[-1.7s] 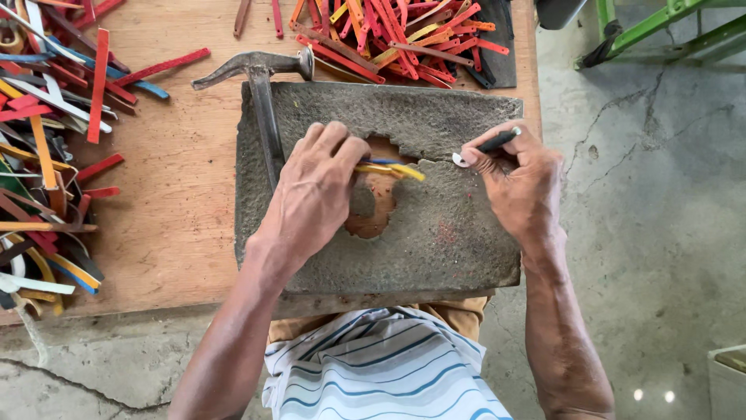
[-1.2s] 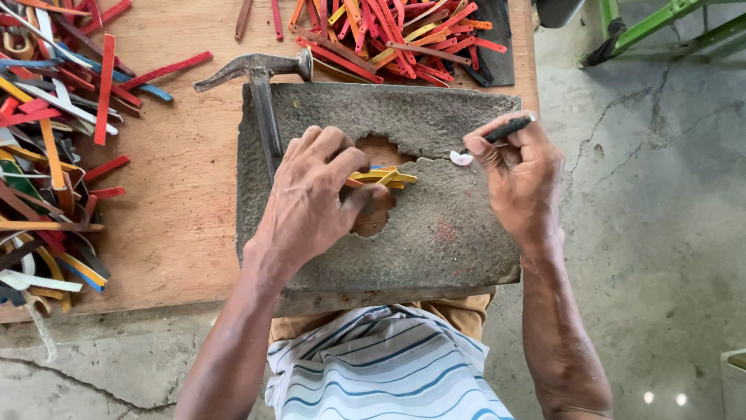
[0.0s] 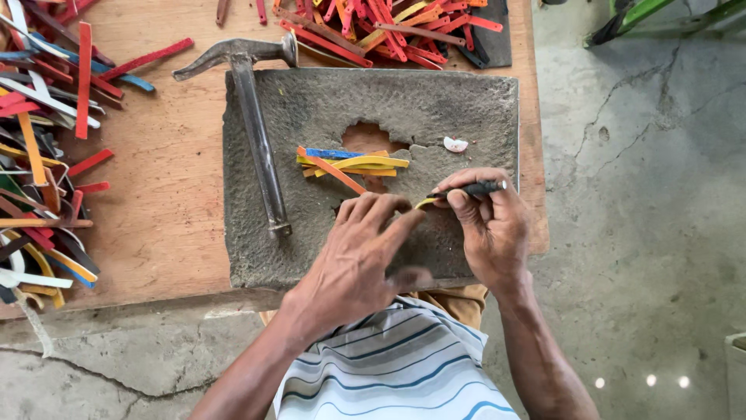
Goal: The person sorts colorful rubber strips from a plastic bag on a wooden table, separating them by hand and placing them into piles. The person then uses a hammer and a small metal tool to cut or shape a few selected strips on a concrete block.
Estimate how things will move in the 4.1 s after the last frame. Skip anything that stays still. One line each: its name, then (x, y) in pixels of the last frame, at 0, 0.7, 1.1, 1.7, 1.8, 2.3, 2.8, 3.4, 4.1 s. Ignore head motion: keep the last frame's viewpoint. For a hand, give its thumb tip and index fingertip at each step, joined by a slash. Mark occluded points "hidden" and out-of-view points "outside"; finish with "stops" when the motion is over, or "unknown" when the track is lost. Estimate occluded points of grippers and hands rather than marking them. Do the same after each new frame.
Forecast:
metal hammer: (251, 111) (251, 111) (251, 111) (251, 111) (251, 111) (251, 111) (251, 111) (251, 111) (245, 70)
black metal hole punch: (470, 190) (465, 184) (471, 177) (476, 182) (482, 180) (461, 178) (456, 180) (440, 187) (436, 183)
single yellow strip: (425, 203) (421, 194) (425, 196) (433, 197) (441, 198) (426, 192) (421, 195) (414, 198) hidden
left hand: (426, 274)/(419, 206) (388, 235)/(415, 203) (396, 239)/(422, 206) (414, 211)/(421, 193) (413, 212)/(419, 193) (387, 222)/(413, 192) (397, 231)/(412, 200) (290, 157)/(226, 133) (251, 118)/(246, 103)
right hand: (452, 193)/(457, 182) (443, 189)/(449, 184) (456, 177)/(455, 176) (456, 186)/(460, 183) (465, 183)/(464, 181) (439, 184)/(443, 175) (431, 187)/(434, 177) (418, 196)/(422, 179) (418, 196)/(419, 187)

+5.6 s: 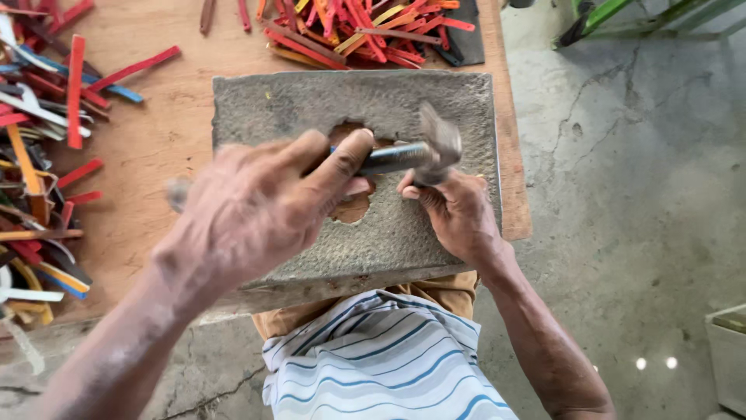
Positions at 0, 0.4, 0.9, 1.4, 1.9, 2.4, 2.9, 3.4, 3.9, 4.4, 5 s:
metal hammer: (379, 160) (339, 161) (354, 180) (335, 151) (351, 148) (349, 119) (288, 157) (279, 163) stops
black metal hole punch: (422, 181) (458, 178) (457, 189) (458, 174) (435, 177) (436, 166) (459, 156) (472, 154) (515, 165) (476, 179) (460, 175)
single yellow strip: hidden (430, 195) (430, 195) (432, 194) (472, 171) (476, 160) (434, 189) (430, 170) (463, 172) (432, 191) (417, 192)
worn gray work slab: (361, 181) (361, 181) (365, 181) (363, 162) (352, 157) stops
left hand: (353, 173)/(363, 119) (327, 178)/(322, 163) (355, 194)/(330, 175) (326, 163)/(314, 165) (337, 165)/(331, 129) (342, 156)/(321, 133) (282, 167)/(264, 159) (430, 213)/(414, 179) (444, 198)/(441, 175) (406, 198)/(423, 183) (409, 202)/(404, 190)
right hand: (405, 191)/(404, 183) (437, 184)/(435, 185) (433, 190)/(435, 185) (435, 185)/(434, 182) (416, 189)/(414, 182) (422, 176)/(425, 176) (437, 166)/(440, 161) (453, 159)/(451, 154) (519, 163)/(509, 157) (453, 184)/(454, 180) (440, 182)/(440, 174)

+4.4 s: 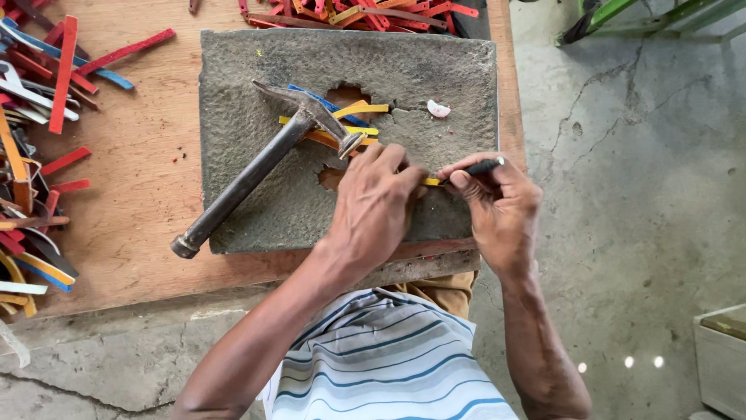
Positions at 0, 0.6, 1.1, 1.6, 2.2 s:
black metal hole punch: (476, 169) (459, 166) (446, 168) (437, 170) (441, 165)
single yellow strip: (430, 182) (415, 183) (411, 183) stops
left hand: (404, 189)/(421, 174) (406, 193)/(402, 180) (396, 196)/(400, 179) (369, 179)/(368, 157) (278, 170)/(258, 156)
right hand: (452, 175)/(453, 170) (439, 172)/(439, 165) (422, 177)/(426, 168) (416, 177)/(415, 168) (419, 170)/(422, 169)

